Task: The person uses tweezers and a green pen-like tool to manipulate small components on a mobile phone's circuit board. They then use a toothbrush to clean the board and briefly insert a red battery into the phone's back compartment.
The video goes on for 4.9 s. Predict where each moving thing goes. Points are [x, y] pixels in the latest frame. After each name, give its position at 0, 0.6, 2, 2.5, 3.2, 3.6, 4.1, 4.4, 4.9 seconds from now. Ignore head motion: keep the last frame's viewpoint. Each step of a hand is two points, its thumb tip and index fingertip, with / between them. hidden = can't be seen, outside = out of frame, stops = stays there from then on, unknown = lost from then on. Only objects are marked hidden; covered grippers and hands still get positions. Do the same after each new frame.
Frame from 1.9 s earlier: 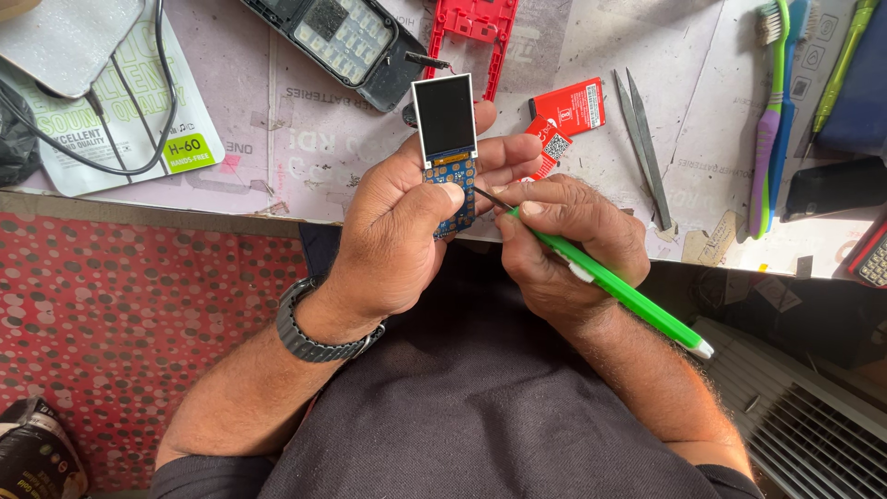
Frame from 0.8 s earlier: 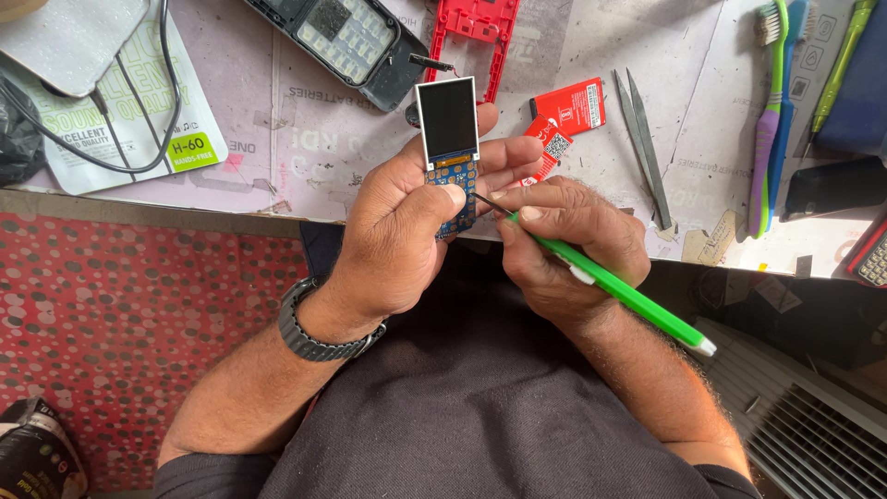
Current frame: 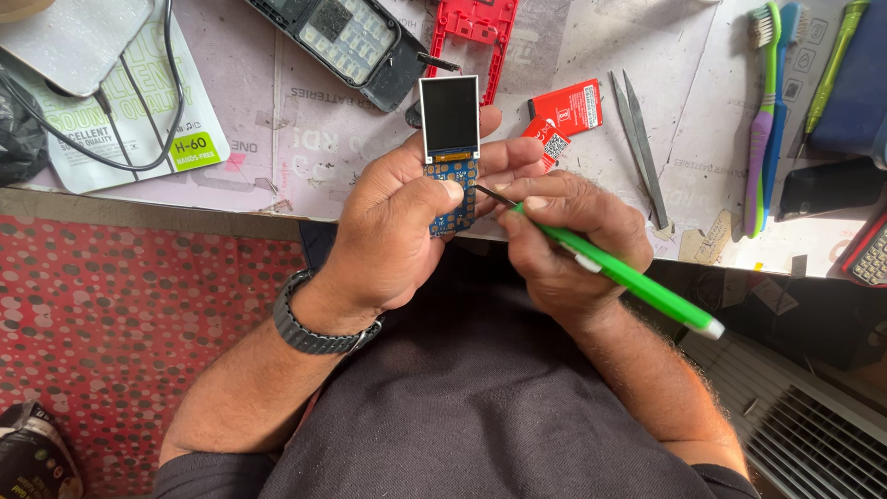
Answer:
phone circuit board with screen: [452, 155] [446, 172] [452, 166] stops
green pen-like cutter: [610, 268] [626, 237] [618, 230] [620, 238] stops
left hand: [449, 190]/[497, 116] [438, 204]/[496, 145] [441, 193]/[500, 145] stops
right hand: [508, 207]/[537, 205] [529, 219]/[558, 210] [524, 201]/[545, 198] stops

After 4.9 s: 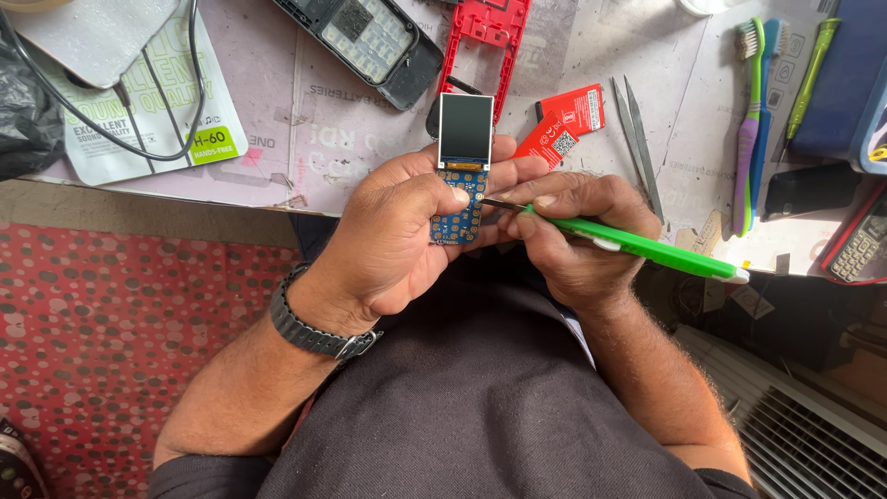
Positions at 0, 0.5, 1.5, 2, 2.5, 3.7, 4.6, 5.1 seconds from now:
right hand: [529, 207]/[549, 204] [528, 211]/[548, 205] [528, 209]/[551, 205] [524, 212]/[551, 206] [527, 208]/[551, 200] [529, 213]/[555, 207] [527, 212]/[548, 207] [506, 214]/[541, 208]

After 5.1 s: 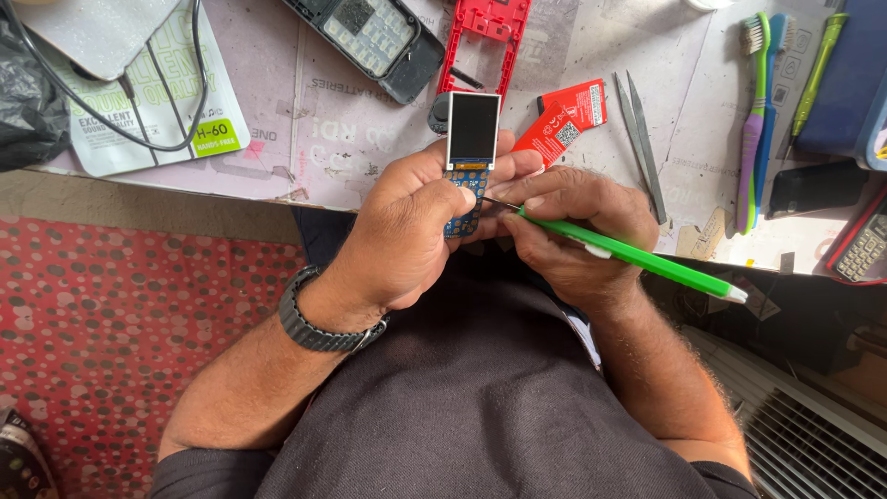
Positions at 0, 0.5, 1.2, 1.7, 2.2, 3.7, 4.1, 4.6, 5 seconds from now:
phone circuit board with screen: [468, 165] [473, 168] [474, 168] [476, 168] [475, 168] [474, 168] [475, 168] [457, 172] [452, 176]
green pen-like cutter: [619, 249] [623, 242] [629, 246] [627, 247] [626, 250] [625, 250] [627, 247] [798, 219] [701, 125]
right hand: [506, 210]/[540, 203] [511, 207]/[540, 201] [513, 210]/[544, 205] [510, 210]/[544, 203] [510, 210]/[544, 204] [508, 209]/[542, 206] [513, 207]/[545, 203] [666, 225]/[698, 193] [725, 173]/[745, 154]

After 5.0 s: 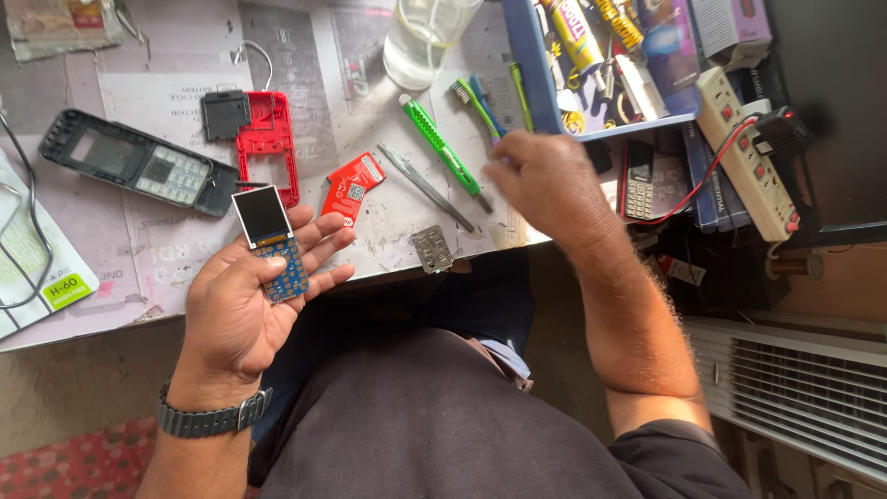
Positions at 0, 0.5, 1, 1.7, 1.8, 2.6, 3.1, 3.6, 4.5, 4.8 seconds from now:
phone circuit board with screen: [273, 244] [273, 236] [273, 226] [284, 224] [283, 223] [293, 208] [303, 214] [296, 212] [318, 216] [320, 216]
green and purple toothbrush: [489, 125] [489, 125] [502, 109] [536, 56] [486, 113] [415, 238] [390, 251] [412, 226] [398, 259] [400, 248]
left hand: [278, 257]/[309, 215] [277, 254]/[309, 209] [275, 244]/[307, 196] [284, 237]/[314, 192] [288, 240]/[315, 197] [296, 227]/[320, 176] [303, 235]/[330, 185] [299, 230]/[328, 177] [322, 240]/[354, 195] [319, 232]/[354, 189]
right hand: [490, 172]/[500, 155] [505, 144]/[514, 140] [506, 130]/[521, 120] [520, 93]/[529, 42] [479, 150]/[479, 95] [424, 249]/[396, 228] [410, 259]/[373, 239] [417, 248]/[391, 226] [424, 257]/[389, 243] [424, 256]/[388, 238]

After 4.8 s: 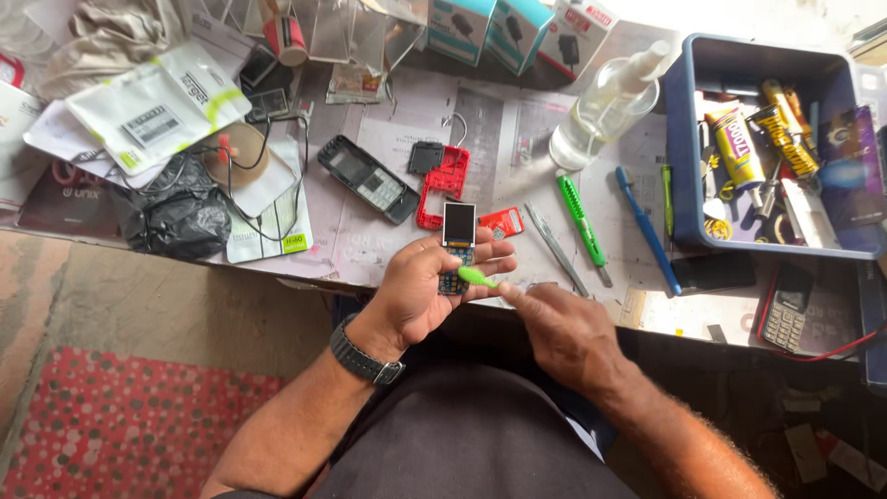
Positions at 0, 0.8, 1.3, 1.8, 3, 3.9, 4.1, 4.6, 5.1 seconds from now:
phone circuit board with screen: [456, 248] [455, 250] [457, 251] [456, 252] [451, 253] [462, 275] [464, 277] [469, 267] [468, 248]
green and purple toothbrush: [513, 292] [510, 295] [515, 293] [519, 288] [544, 271] [624, 240] stops
left hand: [451, 260]/[489, 235] [452, 262]/[489, 238] [452, 265]/[491, 241] [453, 264]/[490, 239] [445, 266]/[480, 238] [463, 291]/[495, 272] [466, 288]/[495, 280] [464, 263]/[486, 266] [487, 272]/[460, 233]
right hand: [531, 310]/[505, 282] [528, 310]/[502, 281] [528, 316]/[500, 286] [529, 312]/[504, 289] [553, 289]/[538, 265] [491, 254]/[483, 223] [480, 254]/[476, 219] [489, 244]/[493, 198] [484, 226]/[492, 183]

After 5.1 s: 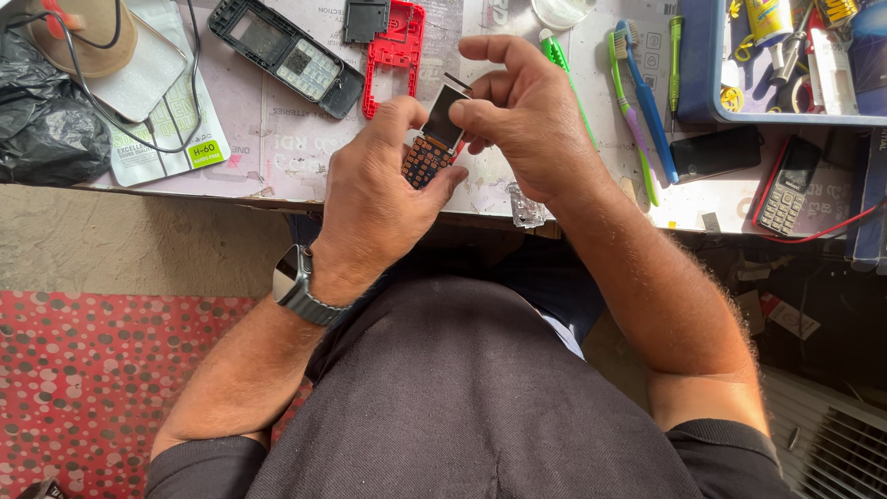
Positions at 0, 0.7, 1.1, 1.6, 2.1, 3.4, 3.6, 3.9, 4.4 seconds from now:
phone circuit board with screen: [437, 139] [390, 119] [399, 124] [424, 135] [438, 148] [431, 158] stops
red phone battery: hidden [449, 134] [485, 111] [506, 128] [458, 159] [442, 161] stops
left hand: [462, 168]/[424, 118] [389, 108]/[389, 107] [389, 112]/[401, 114] [406, 120]/[428, 116] [417, 138]/[438, 132] [414, 143]/[435, 146] stops
right hand: [455, 107]/[462, 48] [444, 162]/[452, 106] [496, 115]/[491, 82] [523, 132]/[519, 112] [477, 149]/[489, 115] [456, 190]/[457, 148] [453, 188]/[456, 147] stops

